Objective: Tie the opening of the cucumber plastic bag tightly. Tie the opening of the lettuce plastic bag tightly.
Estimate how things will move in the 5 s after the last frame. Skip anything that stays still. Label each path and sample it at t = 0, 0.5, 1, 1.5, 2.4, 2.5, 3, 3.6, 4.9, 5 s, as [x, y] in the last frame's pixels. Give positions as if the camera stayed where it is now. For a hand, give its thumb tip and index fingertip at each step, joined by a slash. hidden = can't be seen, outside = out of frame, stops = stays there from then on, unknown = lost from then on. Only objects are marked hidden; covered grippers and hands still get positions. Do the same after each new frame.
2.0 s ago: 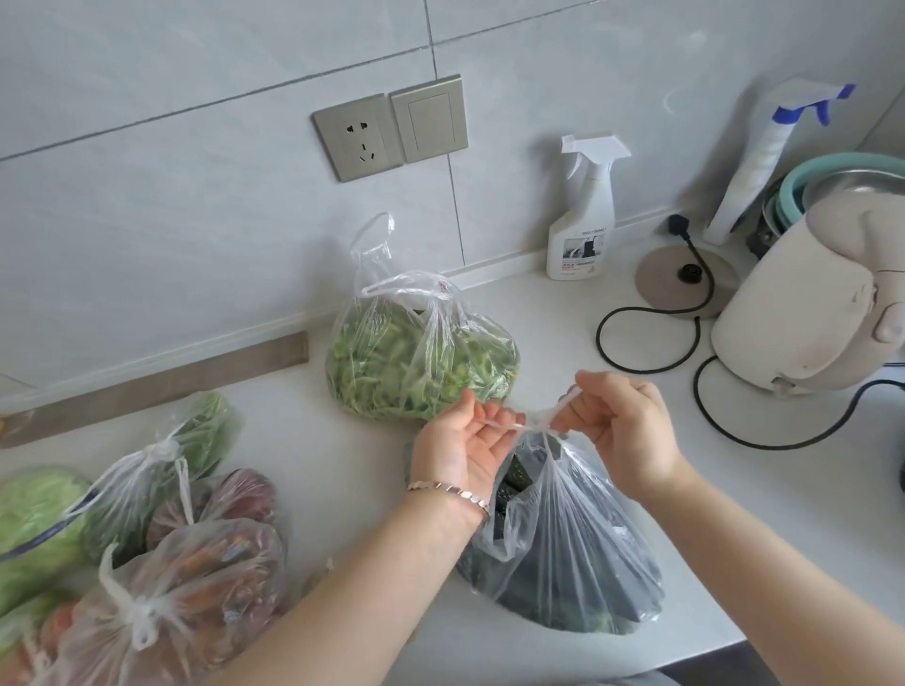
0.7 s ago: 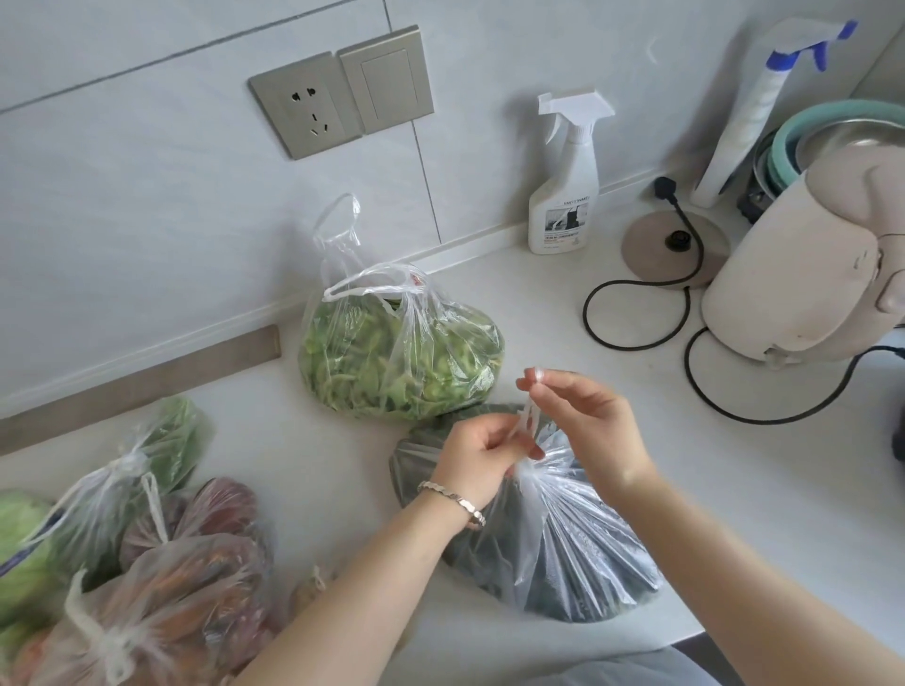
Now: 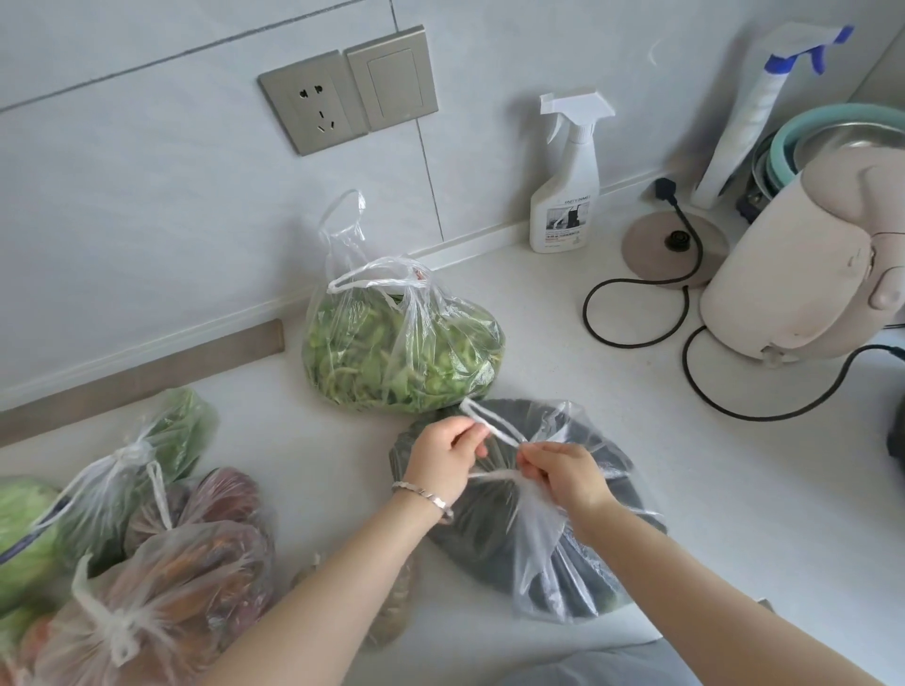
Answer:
plastic bag of cucumbers: [530, 516] [532, 518] [530, 512] [530, 512] [524, 514] [525, 515] [533, 517] [527, 520] [504, 473] [504, 473]
left hand: [484, 423]/[494, 444] [542, 392]/[559, 398] [508, 427]/[495, 413] [516, 443]/[518, 446] [509, 447]/[503, 467] [506, 443]/[509, 457] [497, 441]/[505, 437] [506, 452]/[510, 459] [364, 264]/[361, 269] [361, 241]/[368, 248]
right hand: [518, 449]/[517, 468] [500, 466]/[518, 490] [515, 438]/[507, 459] [524, 429]/[520, 458] [513, 457]/[510, 459] [517, 451]/[504, 446] [509, 464]/[507, 461] [518, 468]/[528, 473] [404, 282]/[401, 287] [412, 260]/[403, 281]

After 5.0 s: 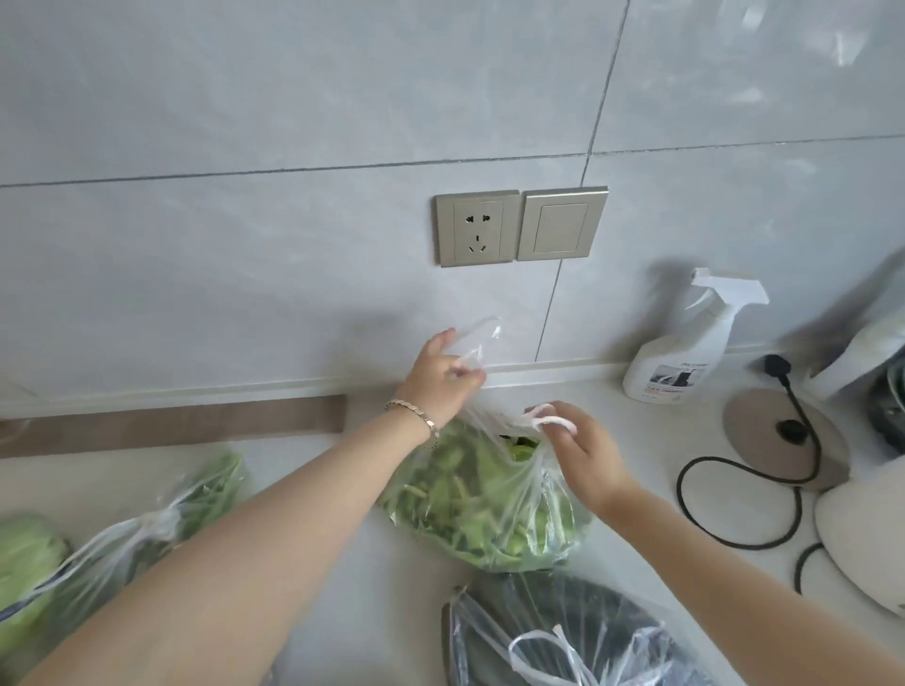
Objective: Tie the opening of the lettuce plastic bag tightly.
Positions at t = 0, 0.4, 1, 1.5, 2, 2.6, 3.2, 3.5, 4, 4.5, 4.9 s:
plastic bag of leafy lettuce: [484, 495] [483, 508] [381, 637] [370, 642] [365, 608] [416, 553] [416, 527] [420, 523] [420, 528] stops
left hand: [482, 370]/[491, 382] [422, 405]/[396, 403] [395, 443]/[404, 435] [335, 549]/[335, 572] [338, 470]/[347, 511] [374, 437]/[380, 466] [318, 476]/[310, 472] [290, 456]/[294, 461] [409, 443]/[417, 448] [385, 434]/[390, 420] [409, 415]/[417, 406]
right hand: [541, 414]/[522, 430] [536, 390]/[530, 383] [373, 561]/[357, 596] [353, 525]/[341, 565] [354, 468]/[364, 406] [386, 489]/[395, 476] [508, 480]/[494, 494] [528, 478]/[519, 487] [429, 426]/[430, 406] [402, 458]/[396, 485] [387, 463]/[402, 495]

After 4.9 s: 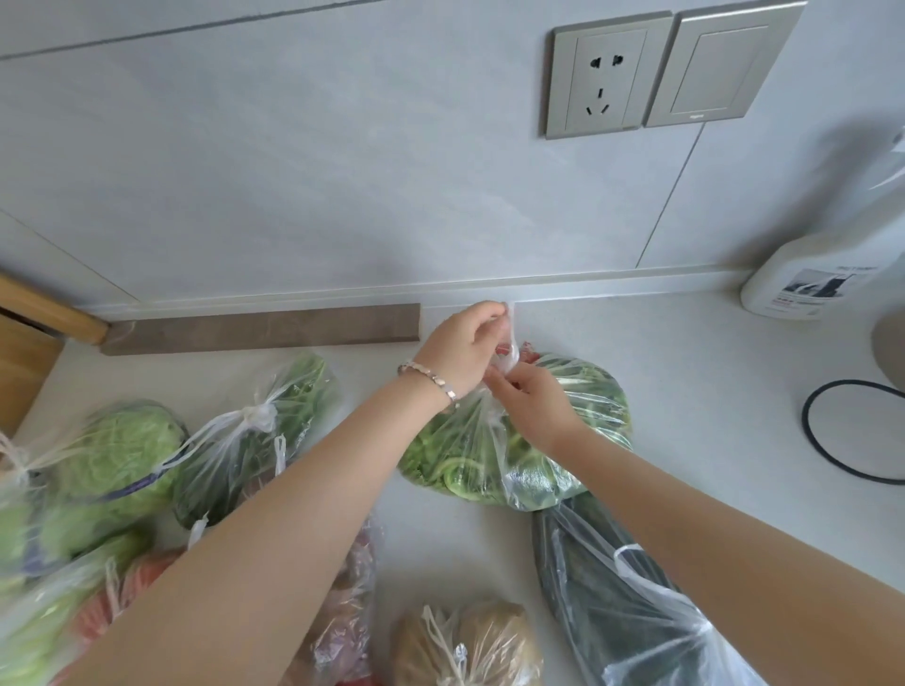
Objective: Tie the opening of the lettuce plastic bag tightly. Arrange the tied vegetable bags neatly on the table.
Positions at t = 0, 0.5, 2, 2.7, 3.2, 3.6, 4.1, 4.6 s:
plastic bag of leafy lettuce: [512, 436] [514, 433] [516, 437] [518, 436] [515, 437] [514, 414] stops
left hand: [508, 316]/[513, 309] [505, 366]/[503, 356] [490, 383]/[488, 379] [496, 390]/[499, 388] [475, 389]/[488, 398] [425, 438]/[447, 450] [157, 617]/[144, 667] outside
right hand: [481, 368]/[497, 401] [509, 355]/[500, 385] [498, 394]/[497, 380] [504, 401]/[516, 401] [522, 442]/[517, 439] [501, 455]/[492, 457] [228, 611]/[253, 589] [151, 544]/[176, 530]

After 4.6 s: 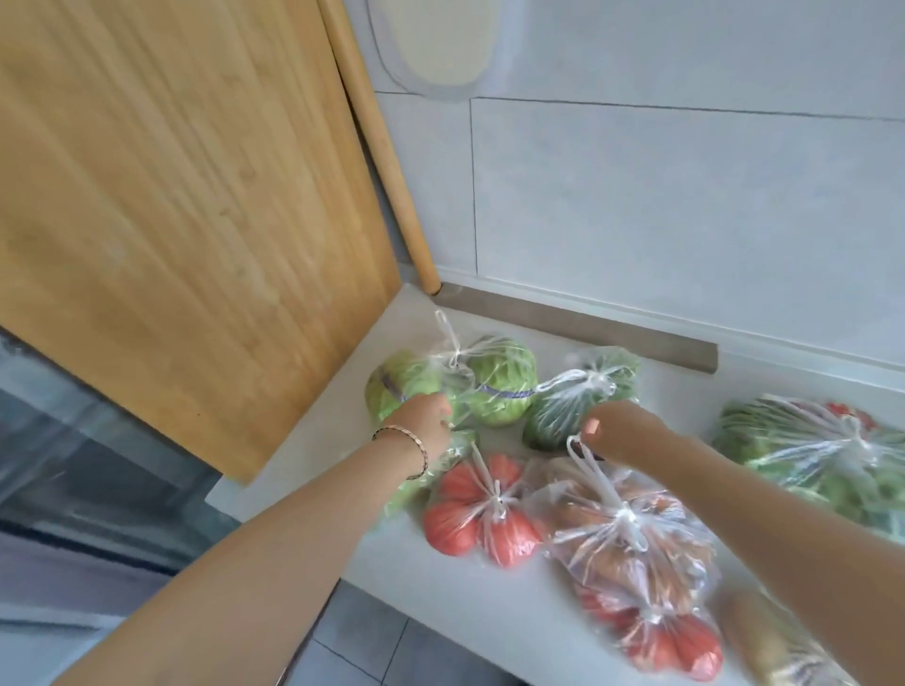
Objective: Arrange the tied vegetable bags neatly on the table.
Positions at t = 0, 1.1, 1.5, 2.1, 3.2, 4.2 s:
plastic bag of two cabbages: [452, 382] [434, 364] [389, 314] stops
small bag of dark green vegetables: [577, 396] [534, 348] [463, 351] [448, 338] stops
bag with long pale green vegetable: [424, 474] [424, 474] [424, 474] [424, 474] [332, 463] [327, 479]
plastic bag of tomatoes: [484, 512] [484, 512] [484, 512] [484, 512] [457, 491] [346, 431]
left hand: [441, 417]/[449, 414] [438, 311]/[417, 316] [401, 269]/[387, 282] [386, 271]/[380, 275] [307, 399]/[312, 395] [311, 396]/[313, 369]
right hand: [584, 432]/[583, 432] [539, 328]/[535, 314] [474, 311]/[471, 305] [473, 363]/[471, 356] [479, 480]/[489, 469] [396, 419]/[404, 439]

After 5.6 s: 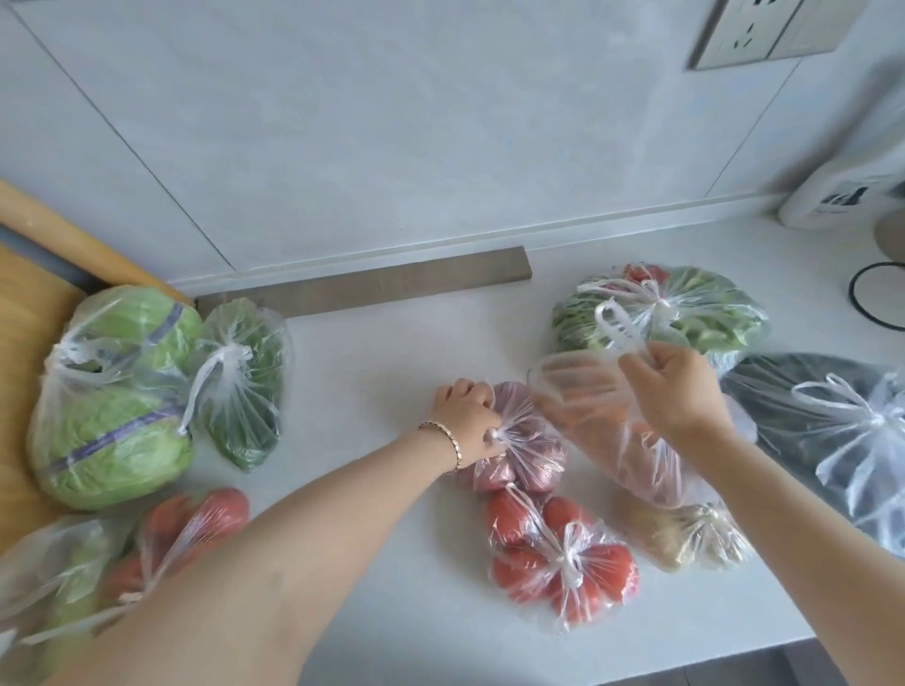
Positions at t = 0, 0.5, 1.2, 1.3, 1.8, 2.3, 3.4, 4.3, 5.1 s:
plastic bag of leafy lettuce: [658, 314] [658, 314] [658, 314] [658, 314] [658, 314] [658, 314] [658, 314] [621, 359] [384, 585]
plastic bag of red onions: [516, 441] [363, 373] [300, 333] [299, 351] stops
plastic bag of carrots: [636, 424] [486, 365] [385, 340] stops
plastic bag of tomatoes: [561, 559] [561, 559] [561, 559] [561, 559] [564, 559] [549, 566] [284, 511] [289, 473] [289, 473]
plastic bag of potatoes: [686, 530] [686, 530] [686, 530] [686, 530] [669, 524] [656, 544] [368, 456] [378, 443] [378, 443]
left hand: [497, 438]/[489, 432] [343, 356]/[330, 374] [308, 358]/[287, 338] [370, 386]/[359, 353] [570, 564]/[588, 520] [526, 548]/[536, 530] [300, 451]/[280, 423] [633, 322]/[633, 321] [302, 584]/[304, 607]
right hand: [627, 363]/[653, 385] [485, 304]/[482, 322] [403, 305]/[399, 304] [468, 338]/[462, 334] [689, 524]/[667, 479] [640, 528]/[652, 519] [373, 434]/[361, 441] [768, 327]/[748, 329] [443, 584]/[471, 556]

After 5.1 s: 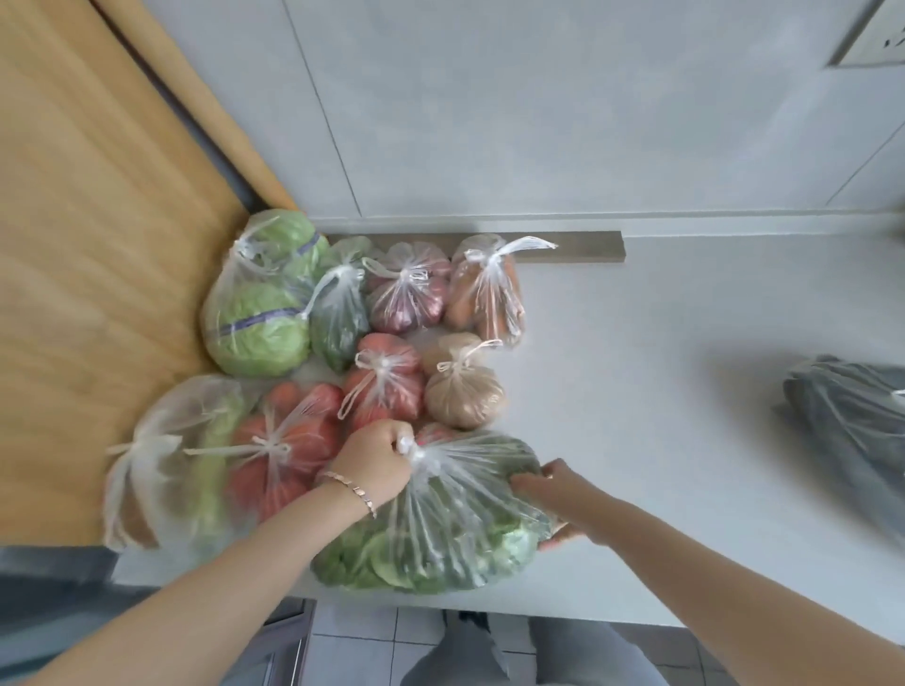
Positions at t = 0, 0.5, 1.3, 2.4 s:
plastic bag of cucumbers: [855, 431] [855, 431] outside [580, 358]
left hand: [397, 450]/[401, 460] [419, 441]/[441, 430] [656, 350]/[673, 358] [442, 301]/[456, 306]
right hand: [508, 487]/[531, 480] [578, 468]/[575, 469] outside [595, 277]/[600, 289]

